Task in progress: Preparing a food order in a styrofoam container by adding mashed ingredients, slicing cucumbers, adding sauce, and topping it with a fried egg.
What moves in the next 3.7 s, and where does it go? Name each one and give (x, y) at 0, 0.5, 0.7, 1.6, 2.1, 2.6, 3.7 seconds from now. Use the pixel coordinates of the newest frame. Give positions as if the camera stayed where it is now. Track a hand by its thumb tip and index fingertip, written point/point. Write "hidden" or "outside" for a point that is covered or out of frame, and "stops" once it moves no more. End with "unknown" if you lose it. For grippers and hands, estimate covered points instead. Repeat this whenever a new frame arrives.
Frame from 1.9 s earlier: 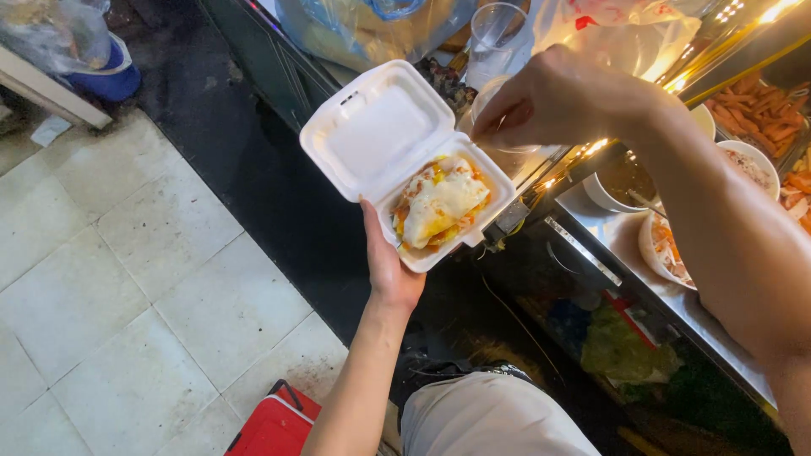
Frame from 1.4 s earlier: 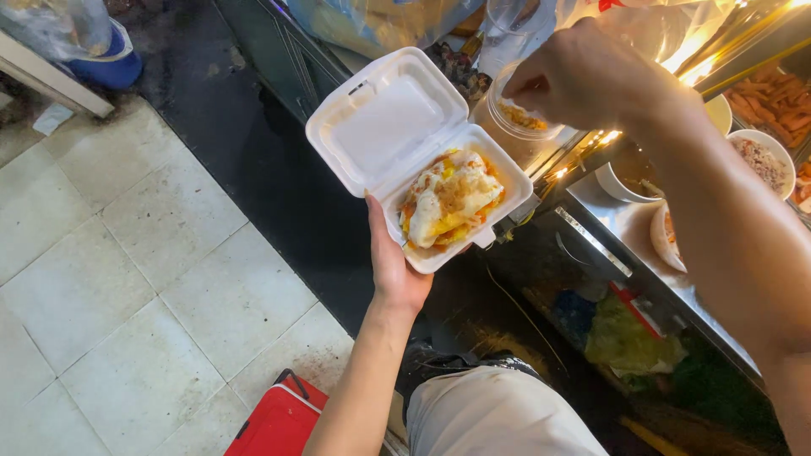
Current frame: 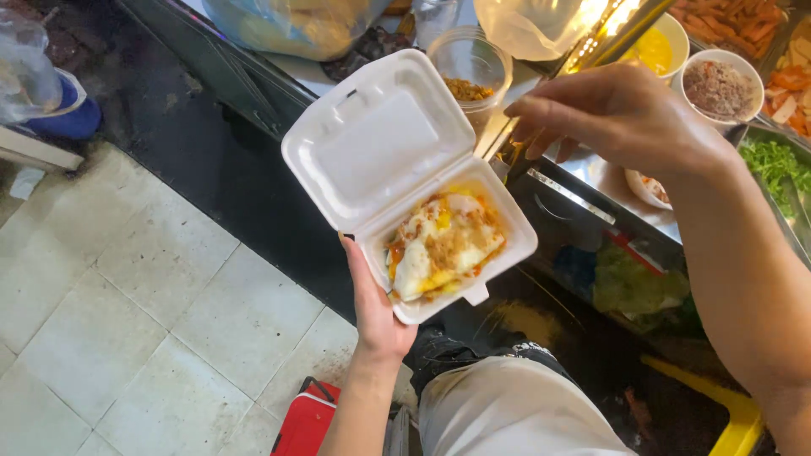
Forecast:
white styrofoam clamshell container: (409, 190) outside outside outside outside outside outside
left hand: (348, 242)/(394, 204) (628, 263)/(674, 281) (808, 314)/outside outside outside outside outside
right hand: (530, 133)/(512, 126) (773, 259)/(711, 260) outside outside outside outside outside

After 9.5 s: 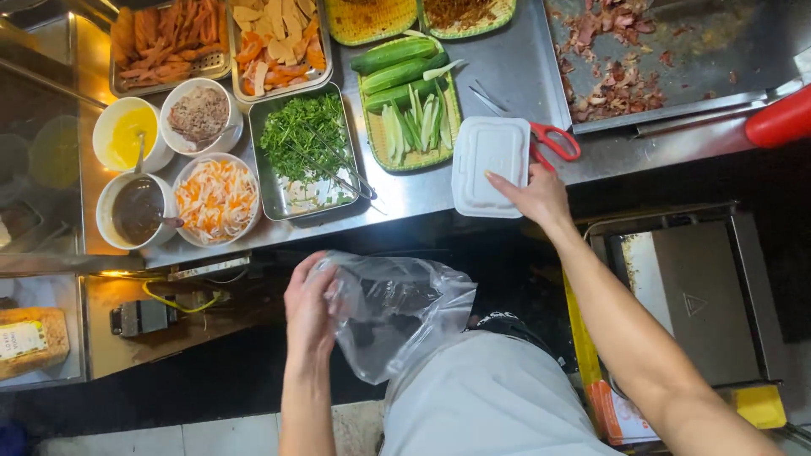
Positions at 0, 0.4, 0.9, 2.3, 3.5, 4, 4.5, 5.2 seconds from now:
white styrofoam clamshell container: (492, 167) (494, 171) (499, 177) (475, 165) (471, 132) stops
clear plastic carry bag: (394, 313) (424, 260) (451, 252) (471, 169) (560, 142) (560, 142) (560, 142) (464, 124)
left hand: (330, 268)/(330, 258) (465, 181)/(452, 185) (474, 188)/(478, 197) (468, 252)/(368, 199) unknown
right hand: (492, 180)/(513, 180) (493, 184)/(518, 167) (506, 186)/(507, 163) (472, 171)/(475, 153) outside unknown

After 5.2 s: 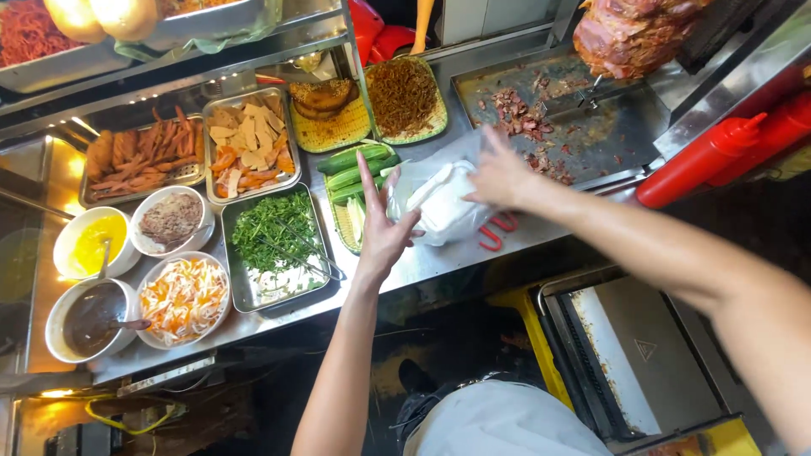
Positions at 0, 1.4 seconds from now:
white styrofoam clamshell container: (446, 205) (426, 191)
clear plastic carry bag: (444, 196) (428, 183)
left hand: (415, 208)/(351, 156) (348, 270)/(336, 249)
right hand: (466, 199)/(476, 177) (460, 146)/(465, 132)

